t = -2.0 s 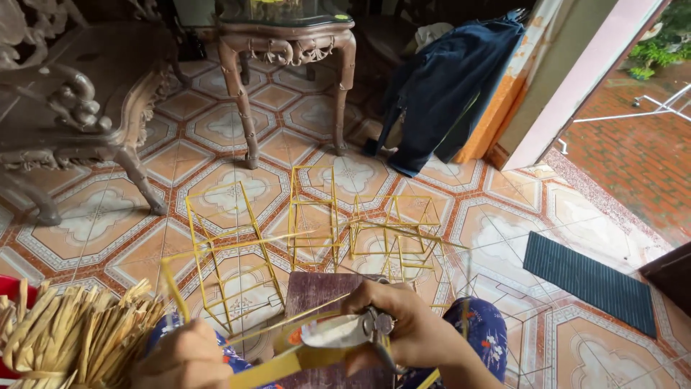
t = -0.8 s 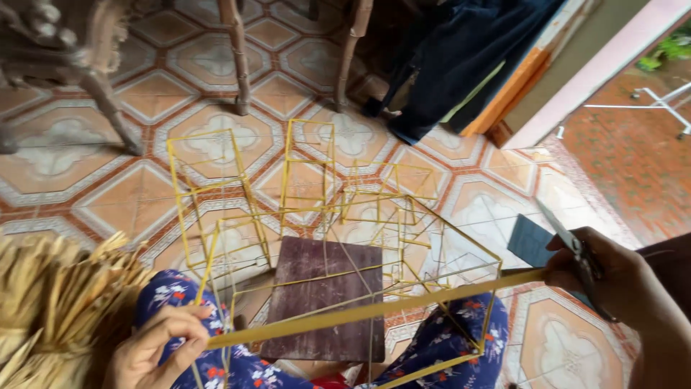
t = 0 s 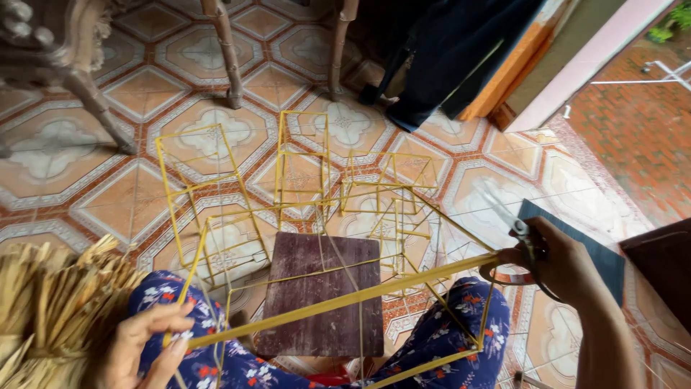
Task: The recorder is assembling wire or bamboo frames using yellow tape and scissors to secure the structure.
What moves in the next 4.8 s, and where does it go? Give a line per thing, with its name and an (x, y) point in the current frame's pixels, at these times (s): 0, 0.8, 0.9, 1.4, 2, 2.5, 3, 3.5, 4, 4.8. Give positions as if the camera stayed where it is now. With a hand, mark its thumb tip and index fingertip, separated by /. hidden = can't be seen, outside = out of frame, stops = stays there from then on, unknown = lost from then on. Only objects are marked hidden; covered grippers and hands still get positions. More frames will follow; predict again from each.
yellow tape roll: (507, 268) (486, 276) (488, 274) (500, 265) (503, 264) (536, 240) (547, 238) (559, 182) (423, 106) (204, 67)
metal scissors: (520, 231) (531, 252) (533, 253) (537, 260) (550, 278) (592, 310) (534, 319) (539, 286) (500, 232) (500, 291)
box-shaped wire frame with yellow tape: (329, 292) (340, 295) (340, 294) (344, 290) (334, 282) (346, 274) (346, 273) (339, 276) (344, 280) (413, 239)
left hand: (182, 341)/(177, 323) (359, 315)/(343, 315) (368, 297)/(352, 280) (491, 266)/(485, 249) (504, 268)/(500, 259) (513, 253)/(515, 246) (517, 258)/(525, 242) (546, 208)/(539, 196) (444, 126)/(433, 124) (237, 88)/(229, 84)
right hand: (506, 250)/(518, 234) (509, 261)/(509, 247) (508, 260)/(509, 247) (512, 265)/(515, 253) (522, 273)/(534, 257) (548, 306)/(572, 276) (521, 325)/(504, 288) (522, 287)/(515, 271) (481, 236)/(483, 230) (477, 269)/(485, 266)

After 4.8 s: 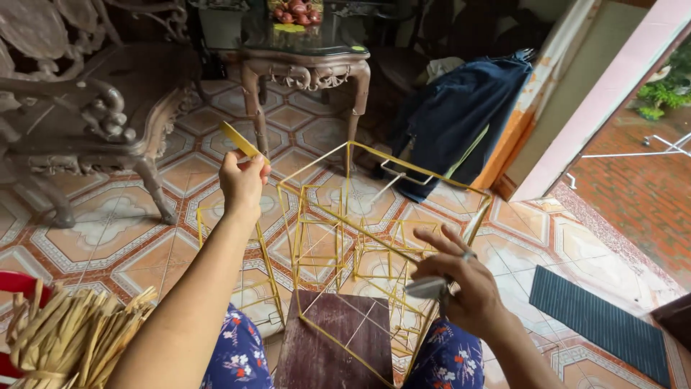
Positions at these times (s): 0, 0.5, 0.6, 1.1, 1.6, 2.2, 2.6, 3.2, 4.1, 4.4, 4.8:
yellow tape roll: (240, 140) (374, 113) (390, 126) (370, 150) (291, 188) (249, 324) (241, 352) (401, 387) outside (509, 384) (492, 370)
metal scissors: (441, 290) (496, 363) (496, 365) (517, 352) (538, 270) (485, 220) (596, 337) (497, 378) outside outside (547, 384)
box-shaped wire frame with yellow tape: (378, 254) (388, 266) (393, 270) (362, 294) (366, 300) (363, 323) (357, 331) (357, 331) (366, 341) (373, 341) (375, 337)
left hand: (260, 153)/(255, 151) (365, 144)/(360, 128) (374, 150)/(371, 134) (352, 167)/(352, 154) (288, 223)/(291, 215) (272, 357)/(271, 342) outside/(254, 385) (316, 359)/(315, 341) (329, 349)/(323, 344) (330, 349)/(324, 340) (370, 376)/(384, 348)
right hand: (428, 278)/(424, 266) (467, 360)/(465, 337) (472, 363)/(469, 339) (483, 330)/(482, 307) (495, 273)/(516, 244) (446, 235)/(459, 209) (532, 336)/(540, 311) outside/(446, 363) outside/(530, 372) outside/(533, 360) outside/(511, 355)

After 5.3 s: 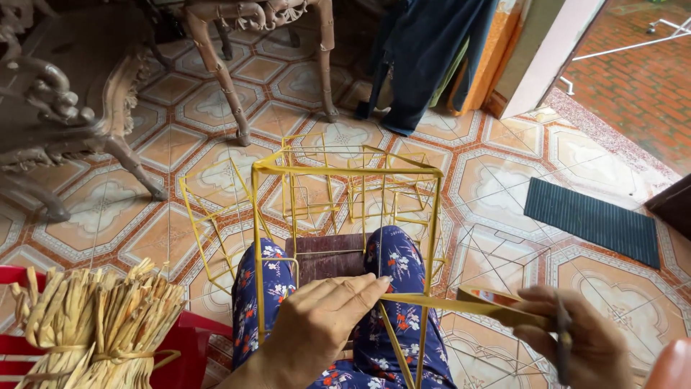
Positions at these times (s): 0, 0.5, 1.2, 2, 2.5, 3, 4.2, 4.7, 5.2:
yellow tape roll: (499, 306) (445, 283) (497, 297) (478, 270) (487, 272) (450, 71) (210, 333) hidden hidden
metal scissors: (563, 337) (485, 282) (528, 285) (477, 363) (446, 328) (483, 303) (450, 215) hidden hidden
box-shaped wire frame with yellow tape: (343, 276) (343, 278) (334, 268) (334, 268) (334, 268) (342, 274) (290, 210) stops
left hand: (359, 309)/(383, 281) (407, 317)/(420, 288) (470, 285)/(469, 271) (434, 287)/(455, 272) (445, 288)/(464, 271) (443, 155)/(446, 117) outside/(214, 345) (250, 352)/(254, 318) (225, 291)/(216, 276)
right hand: (522, 331)/(527, 294) (457, 291)/(458, 262) (489, 296)/(503, 260) (473, 372)/(469, 336) (448, 353)/(432, 317) (446, 295)/(456, 277) (417, 202)/(420, 175) unknown

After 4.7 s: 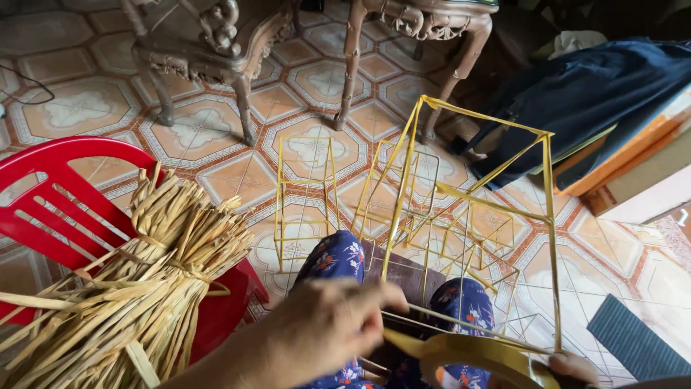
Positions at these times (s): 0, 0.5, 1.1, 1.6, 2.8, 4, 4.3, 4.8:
yellow tape roll: hidden hidden (568, 384) (571, 346) (586, 341) (602, 341) (622, 321) (606, 85)
metal scissors: hidden hidden outside (633, 373) (617, 348) (520, 378) (516, 359) (601, 330)
box-shaped wire frame with yellow tape: (470, 238) (467, 236) (463, 228) (468, 225) (480, 212) (454, 218) (454, 218) (478, 221)
left hand: (386, 356)/(405, 328) (374, 284)/(380, 268) (379, 288)/(380, 276) (379, 286)/(370, 252) (579, 342)/(588, 312) (552, 330)/(567, 326) (581, 329)/(591, 316) (572, 141)/(586, 108)

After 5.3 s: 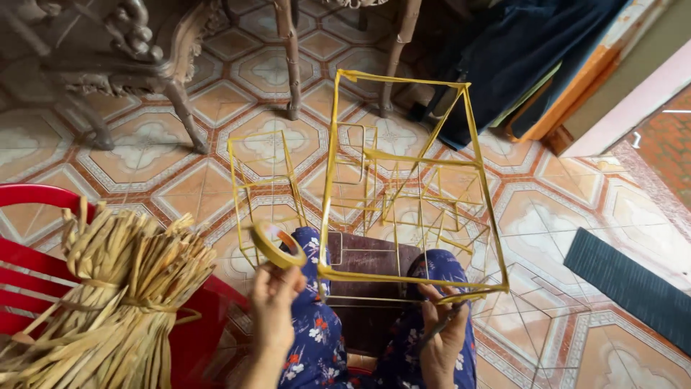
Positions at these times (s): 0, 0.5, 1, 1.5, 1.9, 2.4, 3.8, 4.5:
yellow tape roll: (278, 245) (301, 229) (306, 197) (297, 190) (334, 301) (395, 383) (518, 356) (469, 328)
metal scissors: (445, 320) (492, 260) (486, 187) (461, 177) (510, 254) (478, 365) (594, 363) (521, 334)
box-shaped wire frame with yellow tape: (408, 189) (409, 215) (394, 234) (391, 217) (376, 190) (376, 190) (390, 208) (408, 208)
left hand: (293, 270)/(291, 263) (316, 257)/(314, 248) (320, 201)/(320, 196) (311, 206)/(306, 201) (311, 282)/(317, 263) (335, 375)/(350, 348) (330, 300)/(331, 292) (362, 314)/(384, 292)
right hand: (427, 306)/(444, 290) (462, 256)/(480, 244) (458, 193)/(466, 182) (441, 185)/(449, 175) (482, 264)/(477, 248) outside/(434, 365) (548, 375)/(545, 334) (491, 339)/(496, 310)

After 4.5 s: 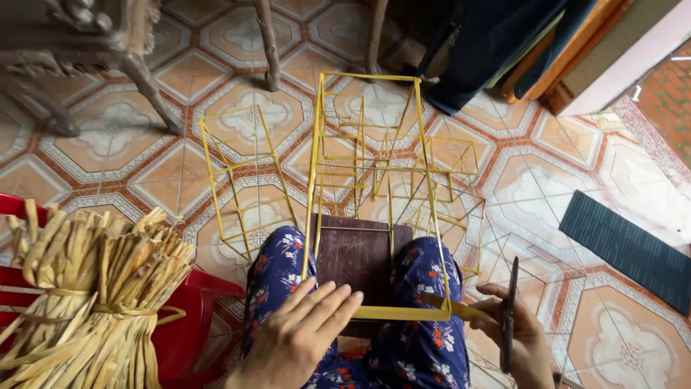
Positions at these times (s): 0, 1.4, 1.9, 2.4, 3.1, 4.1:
yellow tape roll: (456, 309) (488, 316) (490, 299) (492, 302) (402, 171) (198, 211)
metal scissors: (510, 313) (546, 319) (458, 376) (465, 369) (455, 330) (525, 246)
box-shaped wire frame with yellow tape: (373, 200) (379, 201) (375, 196) (375, 196) (375, 210) (379, 257)
left hand: (332, 319)/(354, 294) (459, 321)/(466, 306) (462, 320)/(473, 304) (469, 316)/(478, 301) (404, 227)/(405, 191) (222, 263)/(222, 241)
right hand: (478, 320)/(484, 288) (506, 328)/(539, 296) outside/(439, 382) (464, 388)/(440, 362) (437, 318)/(453, 293) (484, 252)/(484, 230)

